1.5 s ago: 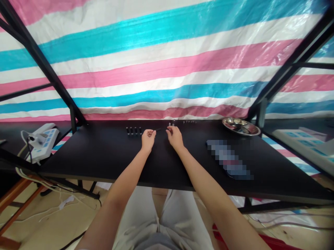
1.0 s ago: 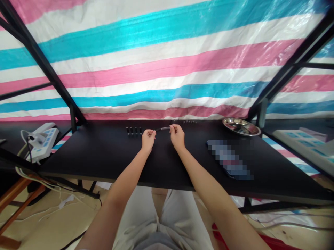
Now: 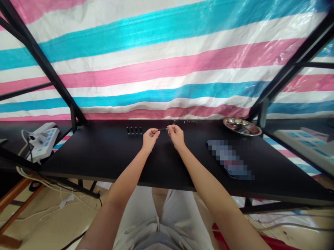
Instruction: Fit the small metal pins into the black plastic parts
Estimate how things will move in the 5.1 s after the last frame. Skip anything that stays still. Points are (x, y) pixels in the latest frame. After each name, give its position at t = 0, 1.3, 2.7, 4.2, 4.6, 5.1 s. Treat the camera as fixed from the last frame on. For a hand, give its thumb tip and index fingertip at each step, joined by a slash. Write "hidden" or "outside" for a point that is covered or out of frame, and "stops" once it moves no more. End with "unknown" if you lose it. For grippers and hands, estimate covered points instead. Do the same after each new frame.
black plastic part: (158, 130) (158, 129) (145, 129) stops
black plastic part: hidden hidden hidden (161, 132) (160, 134) (155, 130)
small silvery pin sleeve: (164, 129) (160, 134) hidden (145, 133) stops
small silvery pin sleeve: (174, 122) (174, 122) (174, 122) hidden (164, 134) (163, 130)
left hand: (160, 132)/(158, 131) (161, 134)/(160, 134) (146, 134)/(145, 134) (158, 136)/(161, 129) (159, 135)/(159, 133) (156, 131)/(155, 130)
right hand: (169, 126)/(168, 128) (160, 132)/(161, 133) (162, 132)/(163, 132) (161, 136)/(162, 135) (161, 136)/(162, 137) (164, 134)/(163, 135)

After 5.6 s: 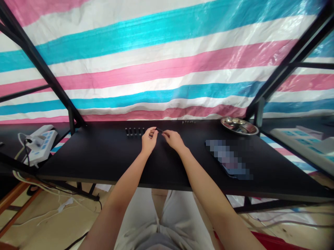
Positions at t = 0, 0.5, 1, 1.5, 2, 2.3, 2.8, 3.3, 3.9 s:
black plastic part: (157, 129) (160, 127) (160, 132) (160, 132) (157, 131) (155, 131) (148, 130) stops
small silvery pin sleeve: (162, 132) (164, 131) (165, 132) (163, 133) (159, 135) (157, 135) (153, 135) (149, 134) (149, 134)
left hand: (157, 131)/(156, 128) (160, 137)/(159, 126) (160, 135)/(159, 133) (161, 134)/(159, 132) (160, 136)/(159, 136) (157, 135)/(155, 135) (150, 133)/(148, 133) (153, 136)/(152, 140) (162, 142)/(160, 146)
right hand: (163, 135)/(162, 134) (165, 134)/(164, 134) (163, 135)/(163, 131) (162, 135)/(161, 133) (159, 137)/(156, 135) (159, 140)/(156, 131) (158, 140)/(156, 135) (162, 137)/(161, 137) (162, 139)/(161, 140)

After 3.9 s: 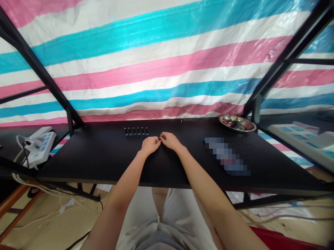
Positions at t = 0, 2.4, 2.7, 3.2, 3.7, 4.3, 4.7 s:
black plastic part: (147, 129) (156, 133) stops
small silvery pin sleeve: (147, 134) (160, 134) (160, 134) (161, 133) (164, 131) (155, 130) (155, 129)
left hand: (160, 141)/(158, 145) (159, 133)/(158, 131) (158, 133)/(158, 131) (157, 133)/(157, 136) (154, 129)/(155, 136) (156, 130)/(155, 133) (155, 130)/(155, 132)
right hand: (161, 138)/(160, 139) (164, 127)/(162, 128) (164, 127)/(163, 128) (163, 128)/(162, 128) (168, 126)/(167, 127) (160, 131)/(158, 130) (158, 134)/(157, 135)

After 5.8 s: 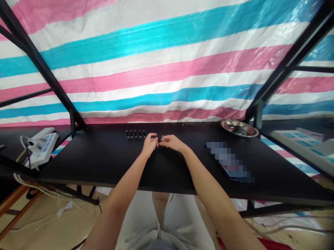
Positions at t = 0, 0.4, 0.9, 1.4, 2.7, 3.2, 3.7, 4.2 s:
black plastic part: (144, 132) (144, 132) (144, 132) (144, 132) hidden (149, 136) (157, 138) (158, 137)
black plastic part: (159, 140) (167, 125) stops
small silvery pin sleeve: (145, 137) (145, 137) (145, 137) (145, 137) hidden (153, 136) (163, 139) (163, 137)
small silvery pin sleeve: (162, 138) (169, 124) stops
left hand: (157, 138)/(157, 135) (156, 140)/(158, 140) (158, 141)/(159, 142) (158, 142)/(160, 143) (147, 137)/(143, 128) (151, 136)/(151, 134) (162, 137)/(161, 136) (160, 136)/(160, 140)
right hand: (159, 144)/(162, 144) (166, 127)/(166, 127) (165, 127)/(166, 127) (168, 128)/(167, 127) (168, 133)/(166, 132) (165, 136)/(163, 135) (165, 132)/(165, 134) (165, 132)/(165, 133)

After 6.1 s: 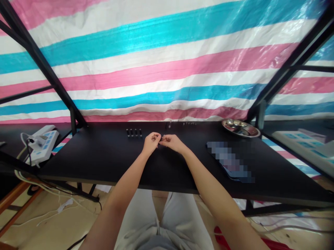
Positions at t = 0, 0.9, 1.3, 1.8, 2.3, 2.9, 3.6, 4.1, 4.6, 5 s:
black plastic part: (160, 140) (166, 125) stops
black plastic part: (140, 131) (140, 131) (140, 131) (140, 131) (140, 131) (140, 131) (150, 133) (160, 136) stops
small silvery pin sleeve: (162, 138) (168, 124) (169, 126) stops
small silvery pin sleeve: (141, 135) (141, 135) (141, 135) (141, 135) hidden hidden (156, 133) (164, 137) stops
left hand: (161, 136)/(160, 137) (163, 142)/(164, 145) (163, 142)/(164, 145) (163, 142)/(164, 145) (147, 134)/(144, 127) (144, 135)/(139, 126) (151, 133)/(151, 132) (163, 137)/(163, 135) (164, 136)/(164, 136) (163, 135)/(162, 139)
right hand: (160, 143)/(162, 144) (166, 129)/(167, 129) (169, 130)/(168, 129) (169, 129)/(169, 129) (171, 131)/(172, 129) (163, 138)/(160, 136) (163, 137)/(161, 134) (166, 131)/(165, 132) stops

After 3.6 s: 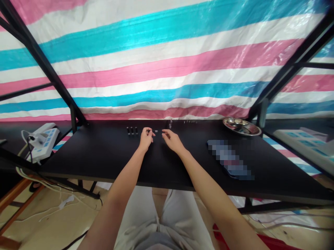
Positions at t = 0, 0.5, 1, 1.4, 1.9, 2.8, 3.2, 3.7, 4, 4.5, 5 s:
black plastic part: (150, 131) (160, 134) (160, 134) (159, 134) (158, 134) (156, 134) (158, 133) (152, 131) (154, 132) (155, 132) (164, 128)
small silvery pin sleeve: (156, 131) (164, 135) (165, 135) (165, 134) (164, 134) (162, 133) (162, 133) (165, 134) (172, 129) stops
left hand: (151, 131)/(151, 130) (164, 135)/(163, 133) (164, 134)/(164, 134) (163, 132)/(162, 137) (161, 130)/(158, 141) (157, 129)/(157, 134) (161, 131)/(159, 134) (155, 129)/(154, 133) (158, 130)/(156, 134) (159, 131)/(157, 134) (166, 130)/(165, 131)
right hand: (163, 135)/(161, 132) (166, 129)/(166, 130) (166, 129)/(165, 130) (166, 129)/(165, 130) (164, 130)/(164, 130) (163, 135)/(160, 133) (163, 136)/(161, 134) (166, 136)/(164, 135) (173, 130)/(172, 129) stops

